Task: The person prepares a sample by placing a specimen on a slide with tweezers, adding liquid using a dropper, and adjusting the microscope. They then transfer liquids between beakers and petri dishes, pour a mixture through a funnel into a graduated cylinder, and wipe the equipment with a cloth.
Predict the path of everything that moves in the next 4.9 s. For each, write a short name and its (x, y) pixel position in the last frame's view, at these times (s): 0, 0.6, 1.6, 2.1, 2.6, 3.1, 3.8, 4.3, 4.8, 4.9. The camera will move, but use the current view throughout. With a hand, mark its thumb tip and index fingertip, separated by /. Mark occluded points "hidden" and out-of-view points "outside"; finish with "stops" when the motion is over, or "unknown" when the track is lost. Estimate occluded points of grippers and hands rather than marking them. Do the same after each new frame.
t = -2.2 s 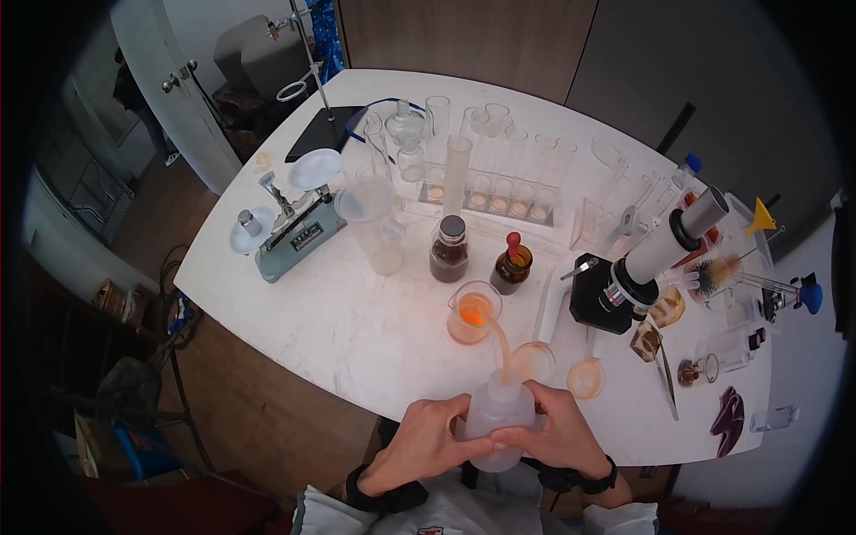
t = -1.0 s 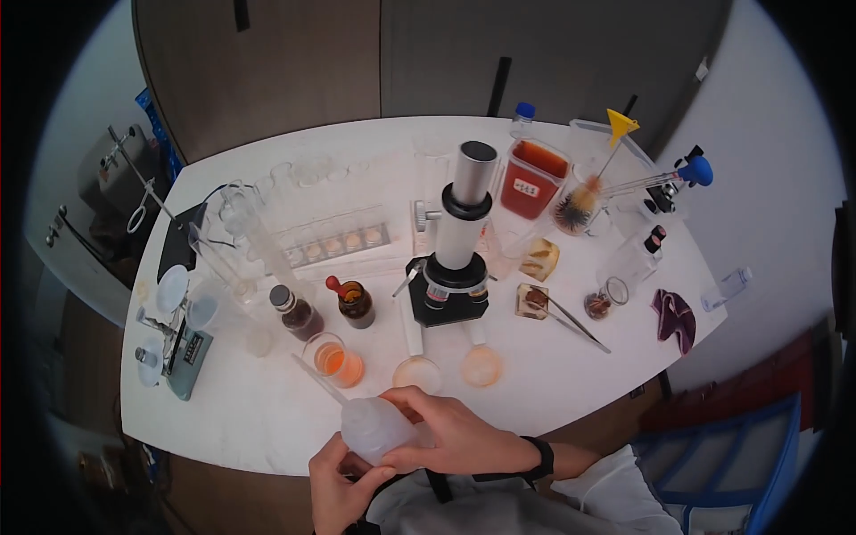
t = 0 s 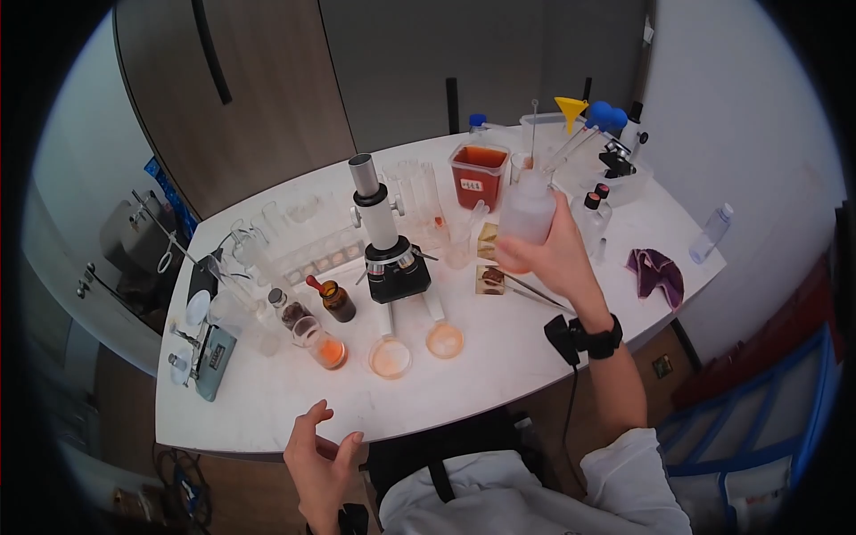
translucent plastic wash bottle: (527, 218) (526, 199) (525, 219) stops
purple cloth: (655, 274) (655, 274) (655, 274) (655, 274) (654, 266) (435, 328) (360, 316) (392, 328) (391, 311) (388, 311)
left hand: (360, 439)/(323, 406) (329, 442)/(302, 416) (305, 426)/(294, 412) (294, 401)/(291, 395) (300, 395)/(294, 382) (293, 396)/(287, 386) (289, 407)/(284, 396) stops
right hand: (499, 243)/(534, 193) (516, 206)/(535, 167) (513, 201)/(551, 176) (585, 227)/(602, 245) (660, 276)/(664, 253) (465, 352)/(447, 293) (379, 336)/(379, 282) (415, 340)/(409, 292) (410, 309)/(414, 276) (407, 311)/(412, 279)

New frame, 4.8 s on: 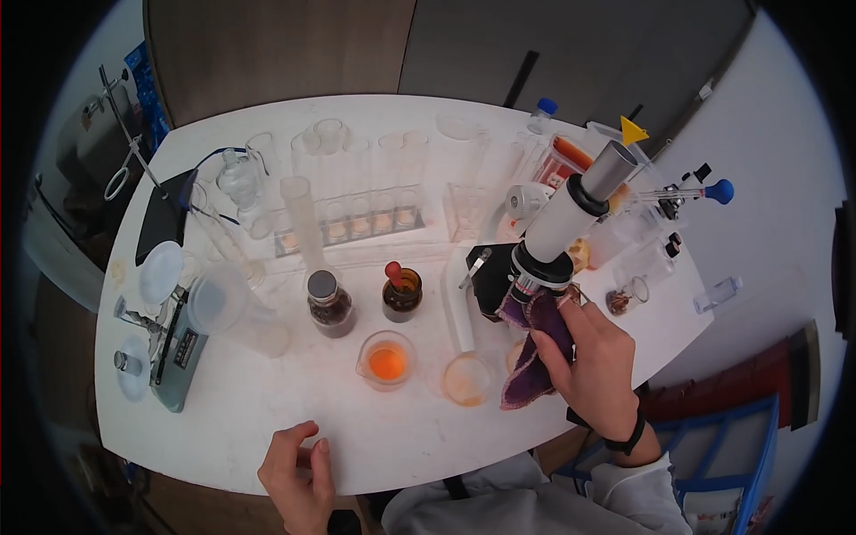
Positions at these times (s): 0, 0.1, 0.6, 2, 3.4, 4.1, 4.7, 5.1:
purple cloth: (535, 345) (532, 346) (521, 357) (672, 297) stops
small glass beaker of orange liquid: (387, 360) (387, 360) (387, 360) (387, 360) (382, 361) (411, 377) stops
glass dropper with red bulb: (395, 273) (395, 273) (395, 273) (395, 273) (395, 273) (389, 268) (424, 262) (479, 302)
left hand: (315, 442)/(310, 432) (317, 442)/(312, 431) (316, 441)/(313, 432) (338, 424)/(333, 422) (407, 388)/(367, 346) (419, 409)/(406, 359) (426, 414)/(405, 354) (418, 411)/(405, 358)
right hand: (541, 340)/(560, 302) (538, 342)/(556, 305) (530, 372)/(538, 324) (671, 303)/(688, 288) (538, 397)/(541, 373) (414, 285)/(406, 265) (425, 266)/(442, 258) (506, 308)/(504, 282)

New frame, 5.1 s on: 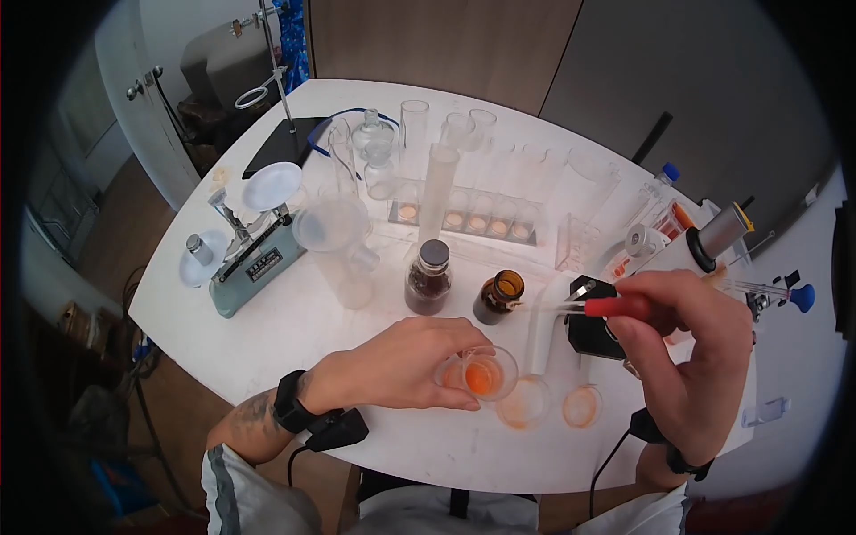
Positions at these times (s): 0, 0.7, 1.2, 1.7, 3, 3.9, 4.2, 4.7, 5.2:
small glass beaker of orange liquid: (481, 374) (491, 395) (484, 384) (480, 383) (482, 387) (468, 382) (468, 378) (472, 378) (477, 377)
glass dropper with red bulb: (591, 308) (515, 383) (566, 388) (579, 403) (504, 381) (657, 409) (641, 410) (640, 412) (565, 397)
left hand: (473, 408)/(482, 355) (477, 413)/(493, 370) (472, 408)/(489, 364) (475, 406)/(488, 363) (475, 409)/(484, 366) (472, 411)/(484, 357) stops
right hand: (611, 322)/(619, 296) (526, 396)/(532, 381) (583, 409)/(591, 380) (590, 418)/(595, 400) (519, 397)/(520, 378) (661, 424)/(672, 406) (646, 422)/(653, 412) (646, 422)/(651, 413) (576, 424)/(594, 393)

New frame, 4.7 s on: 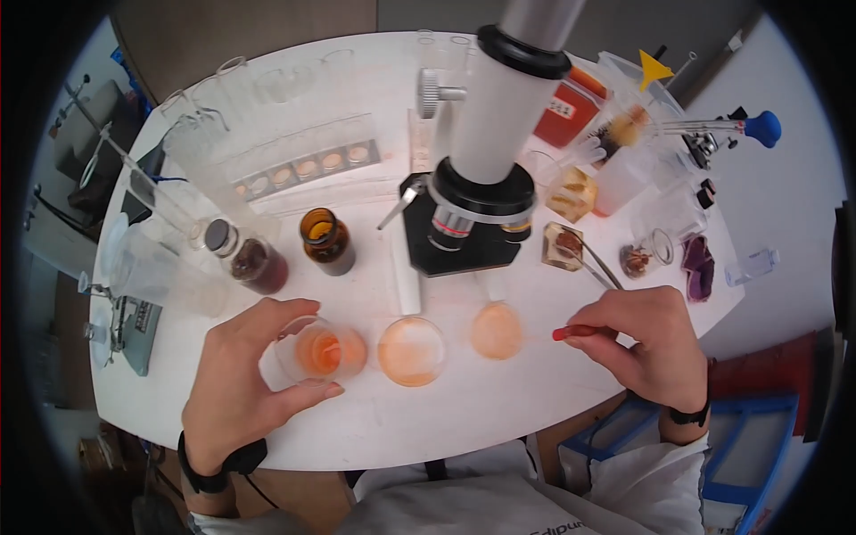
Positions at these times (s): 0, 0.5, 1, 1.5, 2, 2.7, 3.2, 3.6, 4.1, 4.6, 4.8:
small glass beaker of orange liquid: (322, 350) (323, 349) (314, 347) (305, 334) stops
glass dropper with red bulb: (560, 333) (346, 378) (313, 202) (315, 215) (316, 223) (316, 223) (307, 211) (289, 223) (392, 434) (512, 393) (547, 341)
left hand: (335, 393)/(312, 314) (337, 386)/(313, 320) (326, 378)/(296, 320) (319, 368)/(287, 306) (305, 386)/(263, 311) (262, 255)/(269, 207) (303, 227)/(302, 204) (264, 224)/(268, 211) (403, 492)/(334, 430) (513, 427)/(514, 374) (489, 430)/(468, 359)
right hand: (576, 344)/(579, 331) (377, 417)/(368, 374) (319, 218)/(326, 201) (337, 249)/(325, 227) (556, 339)/(572, 324) (589, 335)/(596, 319) (600, 355)/(612, 332) (595, 360)/(608, 334) (581, 405)/(595, 369) (529, 403)/(525, 385) (550, 351)/(551, 331)

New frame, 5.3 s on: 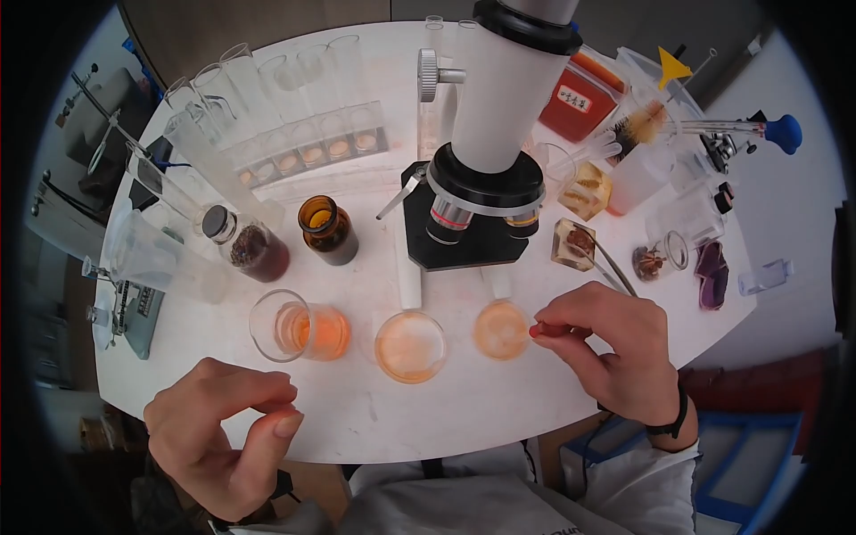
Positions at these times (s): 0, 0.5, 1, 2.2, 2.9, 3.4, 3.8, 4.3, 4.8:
glass dropper with red bulb: (538, 329) (556, 325) (548, 300) (504, 381) (290, 309) (279, 178) (311, 211) (321, 211) (321, 211)
left hand: (293, 413)/(272, 386) (279, 404)/(262, 381) (278, 396)/(261, 374) (276, 378)/(258, 352) (228, 355)/(223, 342) (234, 356)/(227, 341) (239, 365)/(232, 351) (281, 397)/(270, 402) (444, 373)/(440, 348)
right hand: (545, 336)/(545, 319) (563, 332)/(571, 307) (561, 306)/(563, 284) (507, 399)/(517, 386) (295, 318)/(273, 311) (289, 198)/(251, 171) (323, 222)/(320, 204) (509, 323)/(512, 291) (553, 333)/(546, 298)

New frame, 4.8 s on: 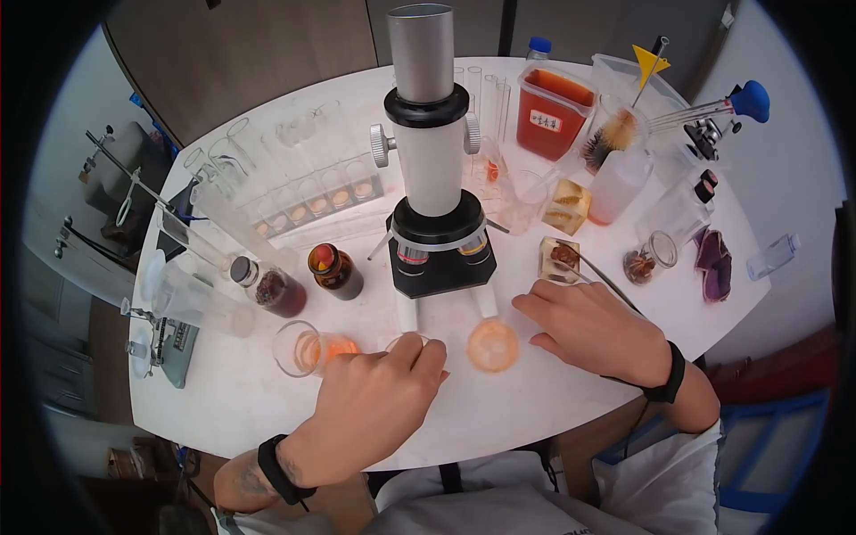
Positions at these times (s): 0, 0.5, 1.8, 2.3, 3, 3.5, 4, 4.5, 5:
left hand: (435, 383)/(429, 361) (457, 361)/(444, 342) (424, 377)/(397, 283) (425, 374)/(395, 274) (382, 338)/(361, 248) (385, 275)/(399, 209) (402, 287)/(405, 219) (409, 289)/(406, 220) (410, 280)/(397, 231)
right hand: (540, 344)/(529, 312) (535, 340)/(531, 316) (505, 279)/(494, 241) (517, 313)/(488, 249) (550, 259)/(531, 209) (491, 250)/(474, 202) (479, 258)/(477, 211) stops

